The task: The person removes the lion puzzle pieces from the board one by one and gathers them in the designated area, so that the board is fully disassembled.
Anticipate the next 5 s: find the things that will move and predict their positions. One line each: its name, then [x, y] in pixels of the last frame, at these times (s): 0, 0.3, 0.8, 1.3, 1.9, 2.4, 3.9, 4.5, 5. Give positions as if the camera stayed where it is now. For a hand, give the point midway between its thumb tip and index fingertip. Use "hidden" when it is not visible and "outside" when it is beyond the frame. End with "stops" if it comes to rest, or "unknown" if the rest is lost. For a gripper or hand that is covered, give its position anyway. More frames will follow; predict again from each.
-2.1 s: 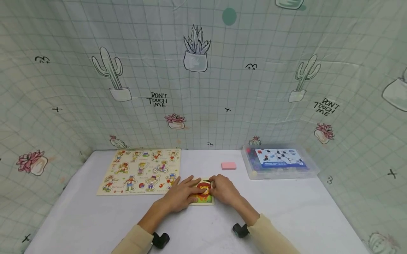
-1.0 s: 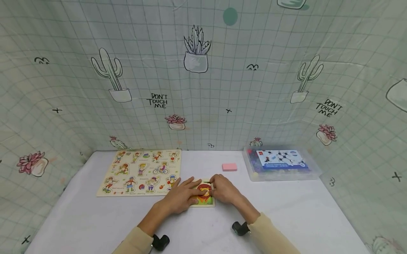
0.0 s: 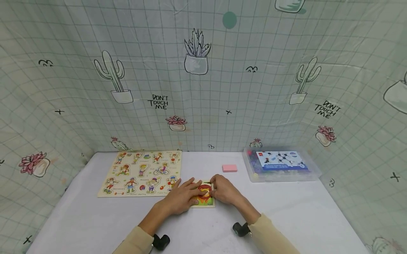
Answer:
lion puzzle corner piece with mane and green leaves: [208, 185] [208, 185] [208, 185] [208, 184] [208, 184] [208, 184] [236, 185] stops
right hand: [212, 187] [212, 187] [211, 187] [211, 185] [211, 182] [211, 182] [239, 180] stops

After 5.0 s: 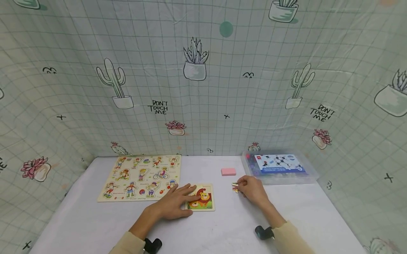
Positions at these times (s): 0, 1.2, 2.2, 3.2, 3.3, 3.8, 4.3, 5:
right hand: [239, 185] [238, 185] [238, 186] [218, 186] [215, 187] [208, 191] stops

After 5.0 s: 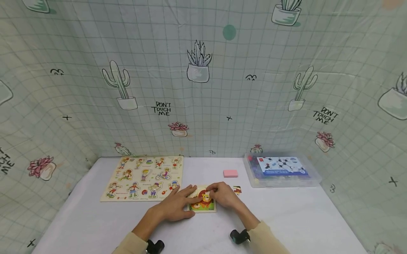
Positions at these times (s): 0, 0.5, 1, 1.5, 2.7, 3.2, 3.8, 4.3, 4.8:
lion puzzle edge piece with red mane: [202, 190] [202, 190] [202, 191] [202, 191] [202, 190] [201, 190] [212, 187] [223, 188] [226, 189]
right hand: [210, 192] [210, 191] [209, 191] [209, 190] [205, 188] [205, 188] [215, 181] [226, 183] [229, 185]

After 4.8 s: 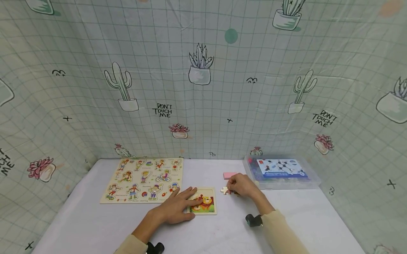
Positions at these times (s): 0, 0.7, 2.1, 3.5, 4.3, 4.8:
right hand: [230, 187] [230, 187] [230, 187] [228, 190] [216, 190] [202, 196]

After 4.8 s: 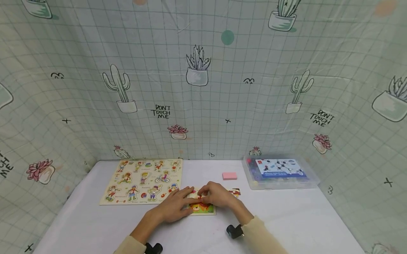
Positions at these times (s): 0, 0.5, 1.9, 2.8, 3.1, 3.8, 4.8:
lion puzzle corner piece with red logo: [193, 192] [193, 192] [194, 192] [193, 192] [193, 192] [210, 186] [218, 192]
right hand: [201, 196] [200, 196] [199, 189] [197, 190] [197, 191] [213, 181] [220, 188]

